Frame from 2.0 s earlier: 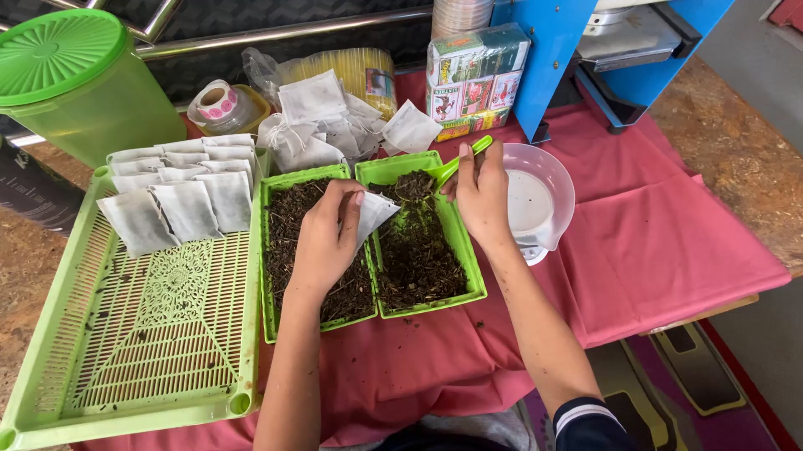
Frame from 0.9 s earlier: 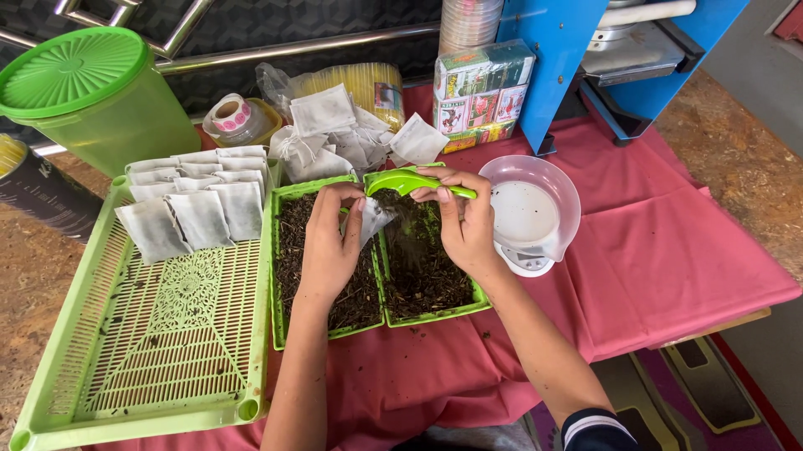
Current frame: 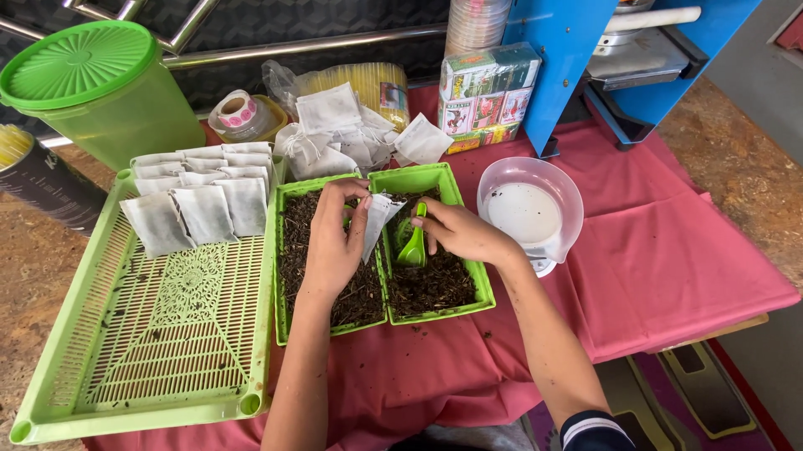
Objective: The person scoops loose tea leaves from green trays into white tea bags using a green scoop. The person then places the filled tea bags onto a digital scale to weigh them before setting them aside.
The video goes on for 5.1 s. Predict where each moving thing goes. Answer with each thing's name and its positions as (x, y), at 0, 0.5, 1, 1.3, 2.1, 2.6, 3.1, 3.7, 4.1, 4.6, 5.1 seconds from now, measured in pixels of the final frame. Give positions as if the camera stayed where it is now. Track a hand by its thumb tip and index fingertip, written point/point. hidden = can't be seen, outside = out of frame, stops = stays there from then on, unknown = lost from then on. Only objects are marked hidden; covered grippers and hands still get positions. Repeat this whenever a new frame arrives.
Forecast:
green plastic scoop: (415, 241) (424, 225) (451, 179) (444, 181) (437, 212) (415, 233) (415, 233) (415, 233) (416, 237) (420, 248) (424, 207)
right hand: (421, 221)/(409, 219) (439, 197)/(428, 197) (484, 154)/(471, 163) (478, 165)/(468, 166) (443, 179)/(448, 158) (425, 212)/(403, 205) (418, 219)/(397, 197) (410, 231)/(401, 209) (409, 237)/(402, 211) (421, 238)/(402, 223) (425, 203)/(425, 187)

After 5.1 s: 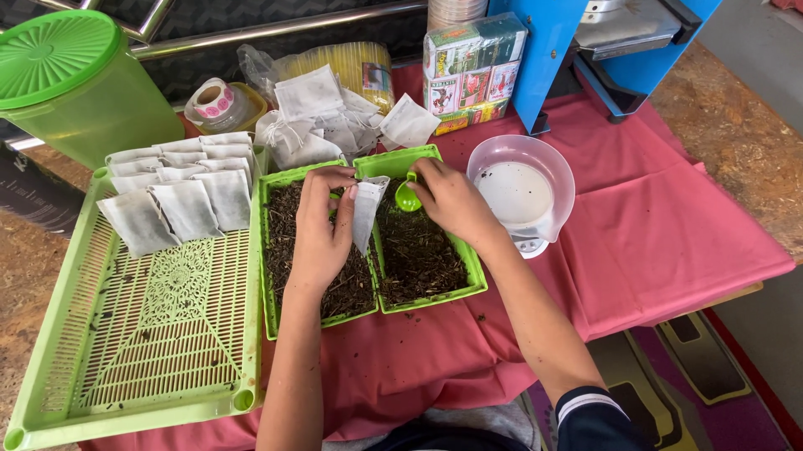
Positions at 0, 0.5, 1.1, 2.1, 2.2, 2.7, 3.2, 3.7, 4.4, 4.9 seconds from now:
green plastic scoop: (408, 194) (400, 230) (400, 235) (406, 227) (410, 215) (437, 179) (441, 167) (433, 166) (427, 164) (424, 163)
left hand: (348, 190)/(350, 184) (346, 189)/(349, 185) (348, 189)/(349, 185) (348, 190)/(351, 185) (347, 191)/(351, 185) (357, 195)/(362, 188) (370, 200)/(371, 195) (369, 199)/(369, 193) (368, 199)/(363, 192) (366, 198)/(361, 191)
right hand: (412, 189)/(411, 173) (396, 237)/(394, 213) (387, 217)/(395, 220) (400, 201)/(401, 204) (408, 195)/(409, 197) (450, 149)/(447, 155) (471, 139)/(469, 144) (458, 138)/(459, 149) (454, 149)/(459, 147) (454, 156)/(459, 152)

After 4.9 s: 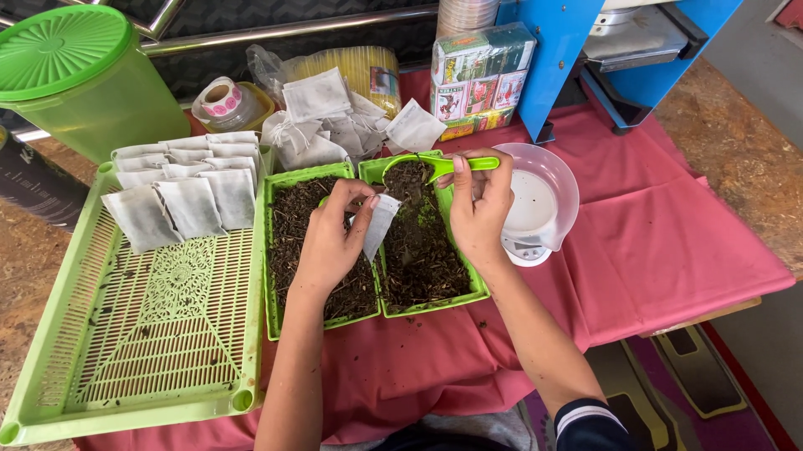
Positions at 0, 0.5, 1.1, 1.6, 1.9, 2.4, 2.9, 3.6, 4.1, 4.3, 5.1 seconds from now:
green plastic scoop: (437, 167) (433, 170) (430, 173) (428, 172) (425, 176) (405, 195) (403, 187) (410, 183) (404, 190) (403, 191) (412, 181)
white tea bag: (380, 222) (380, 220) (379, 218) (378, 219) (377, 220) (374, 219) (376, 228) (375, 209) (373, 209) (373, 211) (365, 202)
left hand: (374, 199)/(370, 192) (371, 196)/(371, 190) (371, 195)/(370, 189) (370, 195)/(369, 187) (370, 195)/(365, 190) (369, 198)/(366, 192) (375, 198)/(375, 195) (380, 229)/(369, 188) (380, 228)/(370, 189) (381, 228)/(368, 189) (369, 219)/(354, 183)
right hand: (464, 161)/(469, 157) (459, 166)/(464, 162) (457, 170)/(461, 168) (454, 174)/(458, 171) (448, 179)/(452, 177) (413, 191)/(413, 184) (407, 187)/(401, 173) (437, 171)/(429, 165) (423, 182)/(417, 179) (419, 180)/(413, 180) (425, 189)/(411, 176)

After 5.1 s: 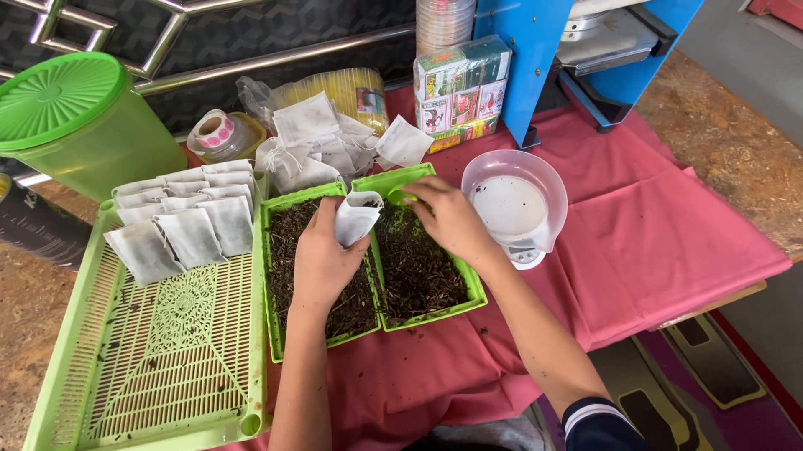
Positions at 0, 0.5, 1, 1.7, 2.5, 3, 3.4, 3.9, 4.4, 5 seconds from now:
green plastic scoop: (400, 195) (407, 251) (415, 234) (421, 188) (367, 201) (419, 229) (389, 240) stops
white tea bag: (356, 219) (356, 219) (358, 221) (368, 232) (356, 233) (348, 223) (343, 223) (369, 214) (365, 212) (378, 219)
left hand: (361, 235)/(345, 202) (361, 233)/(343, 201) (361, 235)/(346, 208) (368, 249)/(359, 220) (368, 231)/(345, 206) (361, 221)/(341, 201) (366, 212)/(341, 205) (347, 212)/(351, 209) (348, 208)/(349, 210) (364, 212)/(360, 214)
right hand: (414, 202)/(400, 190) (415, 233)/(401, 225) (429, 202)/(418, 208) (449, 166)/(438, 176) (396, 217)/(382, 207) (409, 198)/(409, 172) (369, 265)/(365, 245) (388, 244)/(375, 238) (383, 227)/(373, 197) (395, 207)/(392, 200)

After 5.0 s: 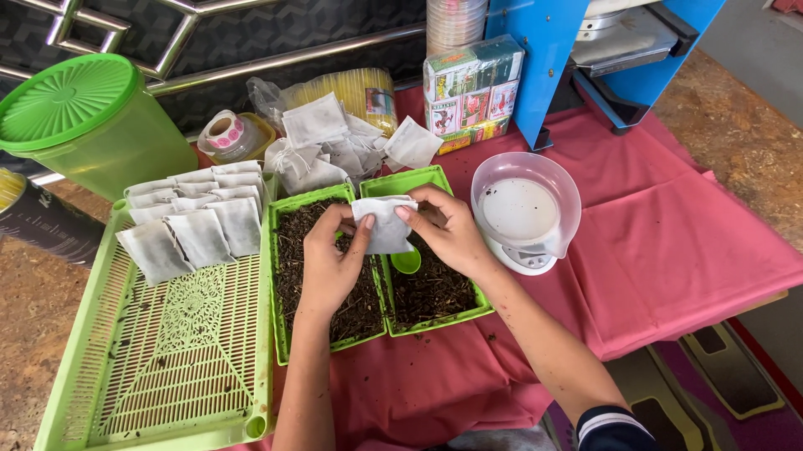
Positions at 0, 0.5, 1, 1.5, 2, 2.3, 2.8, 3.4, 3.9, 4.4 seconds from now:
white tea bag: (384, 224) (404, 241) (390, 210) (416, 210) (421, 210) (421, 211) (422, 210) (394, 202) (386, 210) (377, 213)
left hand: (370, 218)/(366, 219) (345, 210)/(335, 192) (348, 210)/(339, 192) (348, 208)/(341, 191) (349, 208)/(346, 195) (349, 209)/(348, 196) (349, 209)/(348, 197) (360, 211)/(357, 197) (368, 218)/(369, 213) (351, 212)/(354, 215)
right hand: (402, 212)/(398, 204) (403, 228)/(420, 193) (395, 223)/(398, 172) (413, 213)/(421, 203) (420, 207)/(427, 206) (421, 208)/(428, 209) (424, 204)/(432, 206) (414, 197)/(415, 183) (394, 208)/(399, 205) (401, 210)/(402, 209)

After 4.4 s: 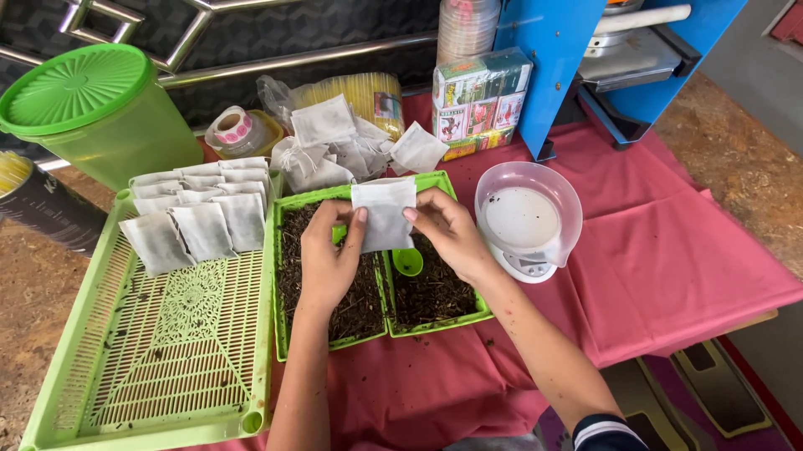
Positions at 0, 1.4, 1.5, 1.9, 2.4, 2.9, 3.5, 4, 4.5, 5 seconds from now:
white tea bag: (384, 214) (381, 221) (381, 221) (371, 218) (380, 217) (381, 217) (372, 216) (371, 219) (402, 240) (471, 220)
left hand: (360, 212)/(362, 215) (370, 215)/(366, 220) (374, 217)/(370, 226) (363, 218)/(357, 227) (371, 219)/(362, 224) (370, 216)/(357, 232) (361, 214)/(352, 228) (359, 214)/(353, 230) (391, 237)/(390, 242) (400, 236)/(404, 224)
right hand: (407, 212)/(408, 212) (389, 233)/(382, 220) (386, 236)/(380, 220) (483, 341)/(485, 309) (536, 307)/(545, 272) (533, 300)/(543, 273) (530, 294)/(541, 273) (529, 295)/(532, 301) (419, 265)/(421, 231) (493, 211)/(491, 204)

